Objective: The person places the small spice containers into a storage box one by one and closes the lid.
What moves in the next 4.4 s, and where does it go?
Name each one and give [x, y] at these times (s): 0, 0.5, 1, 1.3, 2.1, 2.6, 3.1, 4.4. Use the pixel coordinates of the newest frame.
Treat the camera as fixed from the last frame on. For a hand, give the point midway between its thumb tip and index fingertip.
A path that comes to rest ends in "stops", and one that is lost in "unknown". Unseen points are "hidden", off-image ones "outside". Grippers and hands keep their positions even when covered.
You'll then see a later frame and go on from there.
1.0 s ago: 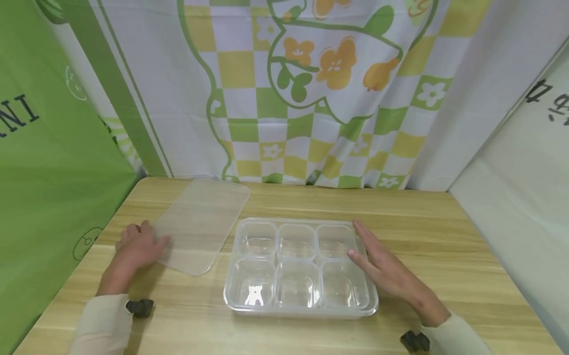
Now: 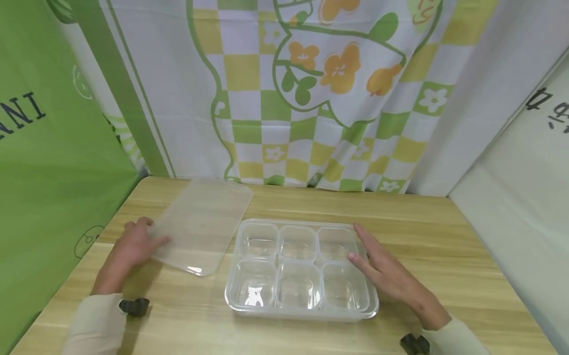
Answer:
translucent rectangular plastic lid: [199, 226] [197, 223] [194, 218] [194, 211] [201, 200] [220, 177] [250, 179] [277, 203]
left hand: [167, 228] [153, 213] [153, 197] [155, 195] [147, 189] [159, 170] [192, 171] [217, 179]
right hand: [356, 238] [356, 237] [356, 237] [356, 237] [355, 229] [343, 204] [335, 185] [340, 197]

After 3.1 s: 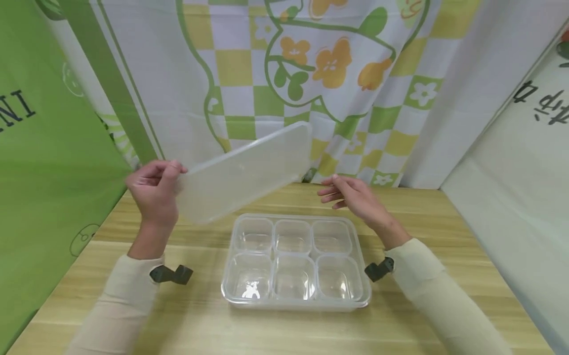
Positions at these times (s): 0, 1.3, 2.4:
translucent rectangular plastic lid: [243, 174] [271, 198] [294, 239]
left hand: [185, 167] [211, 175] [240, 237]
right hand: [328, 180] [333, 192] [351, 216]

